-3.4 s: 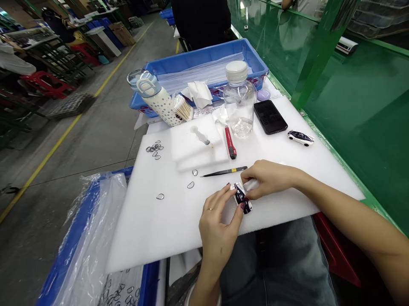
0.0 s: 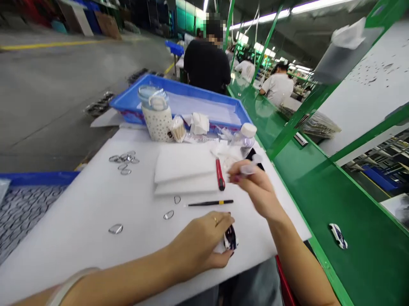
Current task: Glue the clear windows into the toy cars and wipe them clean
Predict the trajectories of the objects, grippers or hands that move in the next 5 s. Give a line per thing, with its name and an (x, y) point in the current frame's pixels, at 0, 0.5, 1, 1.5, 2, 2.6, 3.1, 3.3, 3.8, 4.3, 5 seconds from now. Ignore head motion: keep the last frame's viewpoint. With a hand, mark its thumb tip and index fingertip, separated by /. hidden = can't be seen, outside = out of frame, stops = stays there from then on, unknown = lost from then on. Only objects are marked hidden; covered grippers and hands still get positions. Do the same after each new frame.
white and black toy car: (229, 236) (231, 228) (230, 227) (231, 226) (231, 226) (231, 243) (230, 236) stops
clear glue syringe: (243, 171) (273, 212) (267, 211) (269, 214) (265, 216) (193, 179) stops
white wiping tissue: (263, 189) (263, 189) (263, 189) (263, 189) (263, 189) (263, 189) (255, 194) (263, 193) (271, 186) (280, 178) (242, 209)
small black-rimmed clear window: (168, 215) (168, 215) (168, 215) (168, 215) (168, 215) (168, 215) (168, 215) (168, 215) (172, 216) (173, 216) (232, 198)
left hand: (225, 248)/(236, 226) (232, 236)/(233, 230) (230, 236)/(231, 231) (232, 235)/(232, 231) (232, 234)/(233, 232) (224, 251)/(237, 228) (202, 234)/(213, 213) (178, 210)/(177, 213) (172, 215)/(165, 221) (174, 215)/(169, 222) (235, 196)/(237, 190)
right hand: (235, 177)/(229, 177) (312, 201)/(269, 230) (289, 198)/(263, 224) (291, 202)/(263, 226) (287, 210)/(258, 233) (238, 173)/(230, 168) (255, 182)/(260, 186) (264, 182)/(265, 186) unknown

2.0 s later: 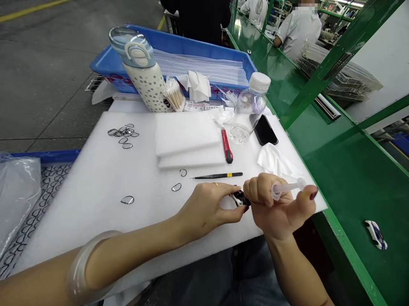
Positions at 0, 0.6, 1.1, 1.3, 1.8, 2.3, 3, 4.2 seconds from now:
white and black toy car: (240, 198) (241, 213) (239, 207) stops
clear glue syringe: (280, 190) (196, 151) stops
white wiping tissue: (275, 161) (275, 161) (266, 166) (276, 164) (285, 157) (297, 148) (252, 181) (281, 143)
small black-rimmed clear window: (176, 187) (176, 187) (176, 187) (176, 187) (180, 187) (180, 187) (241, 169) (233, 166)
left hand: (241, 206)/(242, 203) (235, 219)/(247, 199) (210, 204)/(220, 185) (182, 181)/(182, 185) (178, 186)/(173, 192) (180, 186)/(176, 193) (243, 167)/(245, 161) (236, 160)/(233, 159)
right hand: (318, 184)/(271, 208) (245, 139)/(236, 133) (266, 153)/(273, 158) (278, 152)/(279, 157) unknown

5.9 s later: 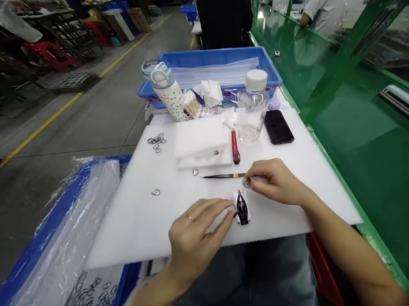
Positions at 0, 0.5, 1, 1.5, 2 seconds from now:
white wiping tissue: (254, 181) (255, 201) (255, 200) (255, 200) (256, 197)
left hand: (233, 209)/(237, 202) (243, 217)/(248, 207) (237, 211)/(238, 199) (236, 211)/(239, 198) (236, 211)/(240, 194)
right hand: (249, 180)/(243, 189) (251, 208)/(247, 213) (249, 210)/(248, 211) (250, 208)/(247, 211) (254, 206)/(248, 209)

